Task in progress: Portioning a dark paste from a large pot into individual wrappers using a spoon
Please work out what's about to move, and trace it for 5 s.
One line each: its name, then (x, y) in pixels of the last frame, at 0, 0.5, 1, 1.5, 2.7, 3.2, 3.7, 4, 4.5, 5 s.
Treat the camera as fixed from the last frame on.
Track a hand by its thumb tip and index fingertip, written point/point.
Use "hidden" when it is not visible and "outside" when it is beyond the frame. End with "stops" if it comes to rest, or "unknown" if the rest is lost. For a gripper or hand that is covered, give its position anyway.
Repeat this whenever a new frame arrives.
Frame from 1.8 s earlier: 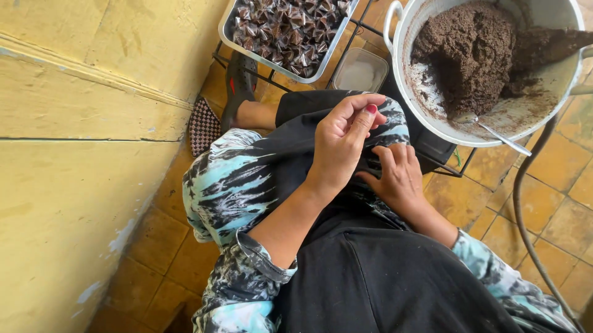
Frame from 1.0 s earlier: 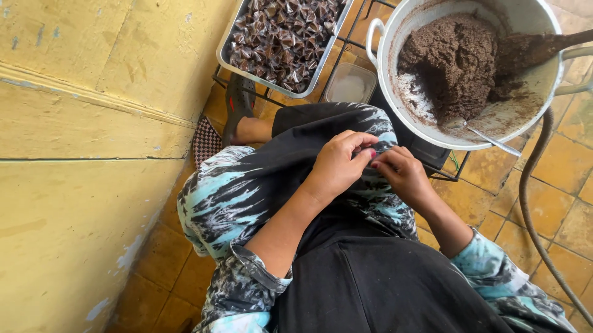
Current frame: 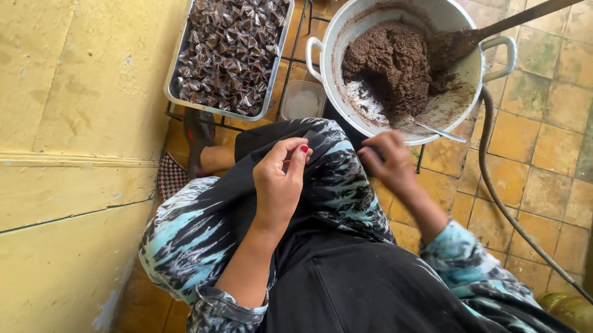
metal spoon: (429, 130) (417, 118) (383, 88) (373, 81) (378, 93) (376, 95) (369, 103) (370, 106) (354, 128) (328, 148)
clear plastic wrapper for paste: (313, 145) (308, 148) (306, 150) (302, 151) (303, 156) (304, 153) (311, 154) (314, 153) (305, 142) (301, 145)
left hand: (302, 145)/(308, 143) (298, 147)/(303, 141) (299, 151)/(303, 145) (297, 151)/(300, 145) (296, 156)/(303, 148) (294, 155)/(301, 139) (301, 156)/(314, 149) (304, 157)/(315, 148) (304, 155)/(305, 129) (304, 155)/(291, 126)
right hand: (361, 152)/(364, 143) (425, 125)/(428, 127) (384, 101)/(384, 91) (377, 95)/(376, 87) (387, 101)/(385, 95) (387, 107)/(383, 101) (379, 111)/(375, 106) (383, 112)/(378, 105) (374, 144)/(361, 124) (351, 165)/(342, 149)

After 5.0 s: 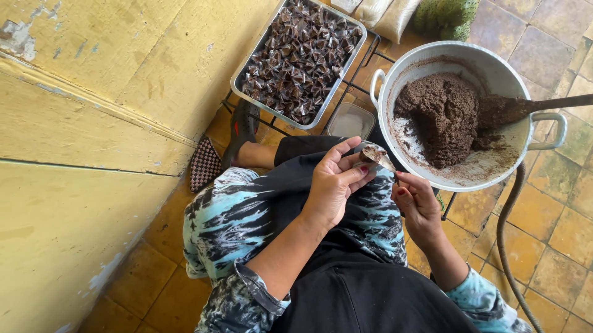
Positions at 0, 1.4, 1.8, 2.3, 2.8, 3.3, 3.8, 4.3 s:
metal spoon: (390, 167) (406, 167) (450, 170) (464, 186) stops
clear plastic wrapper for paste: (364, 158) (366, 158) (370, 162) (370, 160) (375, 171) (379, 173) (386, 175) (383, 175)
left hand: (366, 168)/(358, 139) (359, 168)/(353, 140) (359, 165)/(359, 142) (357, 163)/(355, 140) (364, 163)/(368, 158) (366, 164)/(371, 161) (387, 184)/(386, 165) (387, 180)/(386, 166)
right hand: (402, 190)/(398, 173) (413, 188)/(411, 176) (458, 178)/(455, 168) (378, 176)/(378, 161) (385, 179)/(384, 169) (396, 177)/(384, 163) (401, 177)/(391, 168) (394, 192)/(399, 186)

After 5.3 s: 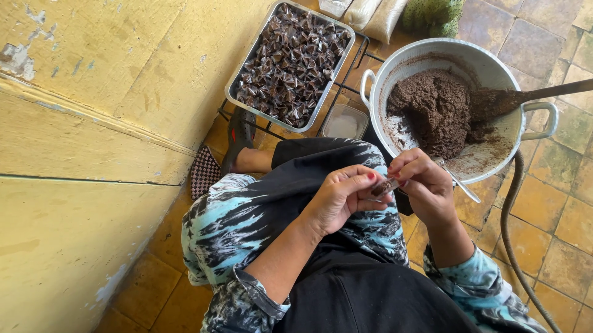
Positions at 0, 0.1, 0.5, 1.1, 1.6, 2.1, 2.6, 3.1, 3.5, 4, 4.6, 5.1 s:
clear plastic wrapper for paste: (383, 188) (386, 193) (395, 197) (391, 195) (384, 197) (381, 199) (379, 180) (387, 183) (385, 183) (383, 184) (378, 180) (375, 173)
left hand: (374, 174)/(382, 180) (382, 185)/(386, 185) (387, 197)/(387, 182) (387, 196)/(390, 179) (378, 190)/(389, 176) (375, 205)/(382, 197) (384, 188)/(389, 166) (385, 185)/(387, 170) (381, 183)/(384, 169) (382, 184)/(384, 169) (386, 186)/(385, 170) (366, 165)/(377, 161)
right hand: (398, 178)/(398, 180) (400, 181)/(400, 182) (396, 178)/(394, 168) (379, 180)/(373, 165) (394, 163)/(361, 174) (391, 164)/(359, 161) (403, 169)/(379, 171) (397, 184)/(383, 165) (397, 183)/(364, 159) (402, 183)/(361, 156) (390, 177)/(377, 144) (380, 175)/(382, 169)

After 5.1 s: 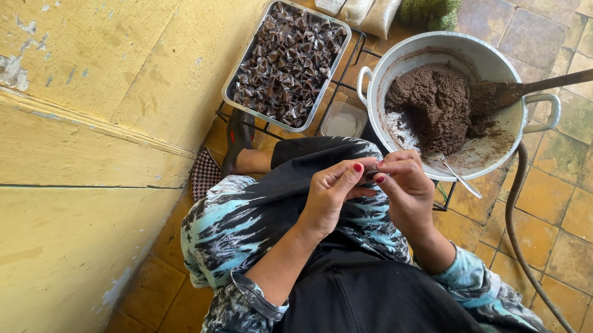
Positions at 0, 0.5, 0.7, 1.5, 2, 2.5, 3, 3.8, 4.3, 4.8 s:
left hand: (361, 165)/(372, 160) (368, 175)/(372, 171) (367, 173)/(370, 171) (363, 171)/(366, 163) (364, 170)/(365, 162) (365, 168)/(364, 160) (362, 165)/(359, 154) (368, 172)/(366, 165) (370, 173)/(368, 167) (365, 170)/(367, 162)
right hand: (376, 174)/(378, 169) (382, 176)/(381, 177) (383, 177)/(380, 172) (377, 182)/(378, 168) (376, 174)/(377, 165) (377, 166)/(375, 160) (380, 161)/(370, 157) (379, 171)/(379, 167) (377, 176)/(378, 170) (390, 165)/(370, 157)

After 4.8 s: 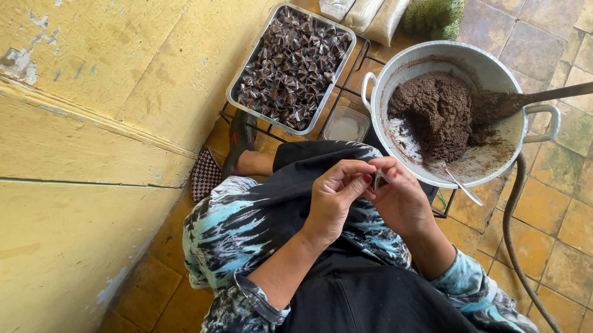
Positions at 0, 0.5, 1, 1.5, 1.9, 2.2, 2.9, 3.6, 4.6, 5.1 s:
metal spoon: (456, 181) (456, 181) (456, 181) (456, 181) (456, 181) (456, 181) (456, 181) (450, 164) (422, 125) (426, 133)
clear plastic wrapper for paste: (378, 180) (377, 176) (364, 168) (303, 114) hidden hidden hidden hidden hidden hidden
clear plastic wrapper for paste: hidden hidden hidden hidden hidden hidden (380, 207) (380, 176) (380, 175) (379, 182)
left hand: (369, 176)/(372, 169) (373, 176)/(369, 167) (365, 169)/(360, 154) (388, 192)/(395, 194) (348, 162)/(354, 168) (357, 157)/(363, 162) (378, 194)/(379, 193) (374, 174)/(378, 174) (368, 175)/(376, 171) (369, 180)/(376, 176)
right hand: (393, 172)/(374, 164) (385, 173)/(380, 170) (373, 166)/(370, 161) (311, 117)/(306, 106) (352, 138)/(347, 131) (369, 208)/(378, 182) (389, 205)/(388, 179) (457, 177)/(452, 169) (431, 137)/(429, 132) (434, 148)/(432, 140)

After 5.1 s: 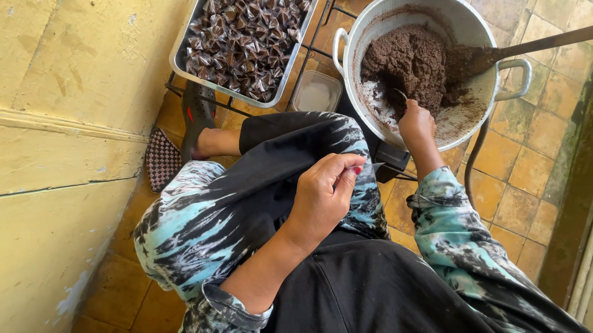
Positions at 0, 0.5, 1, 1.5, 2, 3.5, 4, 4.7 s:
metal spoon: (403, 97) (403, 104) (403, 120) (404, 121) (416, 127) (376, 158) (390, 152) (440, 150)
clear plastic wrapper for paste: (368, 167) (370, 164) (367, 165) (365, 165) (360, 160) (349, 152) stops
left hand: (356, 166)/(364, 161) (357, 165)/(365, 160) (355, 161)/(367, 158) (356, 165)/(369, 157) (349, 160)/(364, 153) (348, 163)/(340, 131) (343, 161)/(336, 128) (329, 150)/(328, 131)
right hand: (412, 113)/(409, 104) (411, 115)/(407, 106) (410, 128)/(407, 123) (414, 129)/(409, 122) (431, 141)/(421, 131) (384, 180)/(385, 161) (397, 173)/(398, 155) (365, 163)/(358, 146)

